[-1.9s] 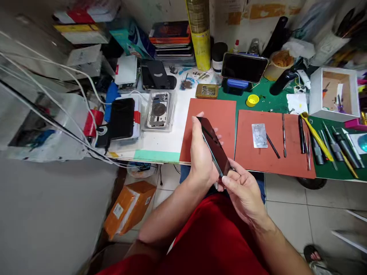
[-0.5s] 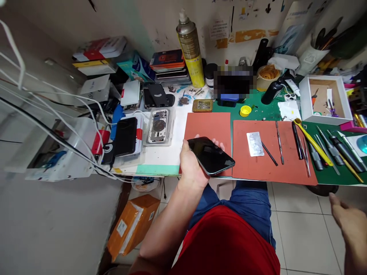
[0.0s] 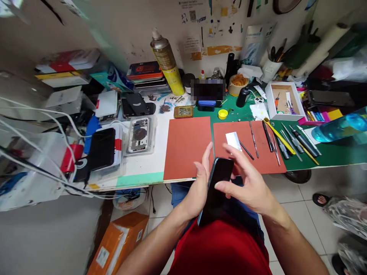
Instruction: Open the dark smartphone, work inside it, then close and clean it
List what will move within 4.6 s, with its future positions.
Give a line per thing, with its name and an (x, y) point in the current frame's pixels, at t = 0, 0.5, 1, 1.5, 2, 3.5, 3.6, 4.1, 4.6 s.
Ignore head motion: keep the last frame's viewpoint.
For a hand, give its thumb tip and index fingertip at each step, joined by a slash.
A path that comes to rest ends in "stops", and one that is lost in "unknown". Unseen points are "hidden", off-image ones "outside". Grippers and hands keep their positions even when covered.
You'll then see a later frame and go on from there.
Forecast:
dark smartphone with blue frame: (216, 189) (223, 199) (226, 198) (224, 198) (224, 198) (223, 193) stops
left hand: (197, 157)/(212, 144) (230, 207)/(222, 169) (226, 201)/(223, 169) (225, 201)/(226, 169) (225, 201)/(226, 168) (226, 198)/(222, 167) (226, 201)/(231, 176) (216, 206)/(236, 189) (220, 204)/(234, 196)
right hand: (215, 184)/(222, 149) (215, 197)/(216, 186) (221, 194)/(218, 189) (220, 195)/(216, 192) (221, 194)/(217, 194) (227, 185)/(218, 175) (227, 185)/(218, 175) stops

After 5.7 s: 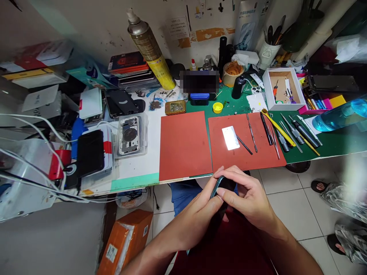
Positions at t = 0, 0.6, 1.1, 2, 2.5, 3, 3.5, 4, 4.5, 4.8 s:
dark smartphone with blue frame: (217, 208) (215, 215) (217, 206) (215, 192) (207, 203) (206, 204) (208, 202) (213, 202) (217, 196) (217, 196)
left hand: (223, 189)/(221, 168) (226, 191)/(225, 171) (224, 189)/(222, 167) (221, 190)/(218, 165) (190, 179)/(207, 170) (190, 175)/(200, 165) (190, 179)/(205, 170) (201, 187)/(215, 171) (215, 199)/(215, 170) (216, 200)/(218, 171)
right hand: (218, 190)/(210, 179) (218, 189)/(211, 178) (219, 188)/(211, 178) (221, 183)/(212, 177) (219, 184)/(210, 185) (217, 183)/(207, 186) (222, 183)/(208, 180) (223, 180)/(217, 179) (211, 196)/(209, 190) (213, 196)/(208, 190)

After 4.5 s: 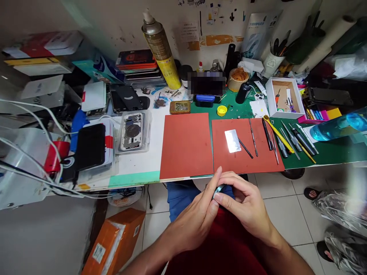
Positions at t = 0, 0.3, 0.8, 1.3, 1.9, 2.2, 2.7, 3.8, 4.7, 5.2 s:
dark smartphone with blue frame: (220, 196) (220, 196) (220, 193) (210, 168) (198, 140) (197, 138) (197, 136) (197, 135) (196, 134) (199, 136)
left hand: (217, 199)/(217, 171) (218, 201)/(221, 172) (218, 199)/(218, 170) (161, 154)/(187, 151) (193, 127)/(183, 121) (194, 125)/(185, 120) (205, 132)/(187, 119) (201, 130)/(186, 120) (201, 131)/(187, 120) (198, 131)/(186, 121)
right hand: (215, 195)/(213, 189) (216, 195)/(213, 190) (219, 189)/(214, 186) (241, 158)/(235, 156) (216, 159)/(209, 151) (214, 157)/(208, 150) (213, 152)/(211, 150) (210, 147)/(206, 146) (205, 139)/(206, 149) (245, 135)/(248, 135)

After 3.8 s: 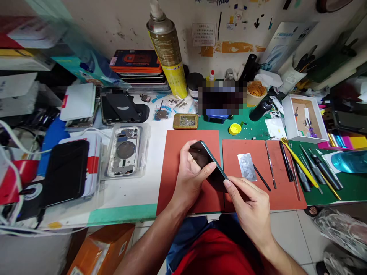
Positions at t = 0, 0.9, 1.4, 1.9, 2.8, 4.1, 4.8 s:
dark smartphone with blue frame: (210, 165) (210, 165) (213, 167) (211, 168) (229, 220) (229, 219) (228, 213)
left hand: (217, 162)/(197, 143) (218, 163)/(199, 144) (213, 161)/(196, 144) (214, 160)/(196, 144) (228, 198)/(201, 169) (226, 190)/(202, 173) (228, 199)/(196, 169)
right hand: (227, 183)/(221, 180) (222, 173)/(222, 185) (275, 174)/(274, 170) (309, 228)/(311, 215) (264, 263)/(256, 259) (263, 256)/(258, 254) (260, 248)/(254, 245)

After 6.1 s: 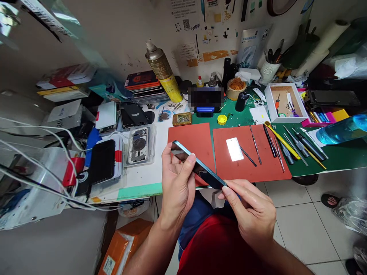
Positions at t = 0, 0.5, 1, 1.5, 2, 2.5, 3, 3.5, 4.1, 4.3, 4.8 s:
dark smartphone with blue frame: (199, 166) (200, 166) (196, 167) (182, 157) (183, 159) (207, 177) (246, 230) (245, 232) (243, 231) (241, 228) (239, 229)
left hand: (196, 153)/(177, 143) (197, 154)/(176, 144) (201, 159)/(178, 145) (192, 153)/(168, 142) (195, 158)/(171, 145) (159, 162)/(183, 163) (233, 237)/(244, 201) (232, 235)/(235, 204) (229, 231)/(243, 208) (226, 227)/(240, 206) (224, 226)/(238, 206)
right hand: (228, 188)/(219, 184) (226, 186)/(221, 185) (220, 184)/(218, 187) unknown

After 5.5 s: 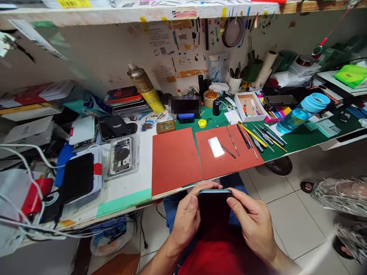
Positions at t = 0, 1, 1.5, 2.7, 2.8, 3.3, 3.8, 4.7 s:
dark smartphone with blue frame: (214, 208) (214, 203) (218, 209) (221, 205) (221, 205) (222, 205) (222, 204) (224, 207)
left hand: (194, 196)/(211, 190) (198, 201)/(212, 195) (198, 194)/(218, 185) (217, 210)/(225, 193) (218, 211)/(226, 193) (219, 211)/(226, 193) (221, 211)/(227, 194) (226, 211)/(237, 203)
right hand: (228, 198)/(219, 191) (227, 202)/(219, 188) (228, 195)/(220, 191) (224, 201)/(217, 197) (224, 201)/(218, 197) (224, 202)/(218, 197) (225, 200)/(219, 195) (229, 203)/(217, 202)

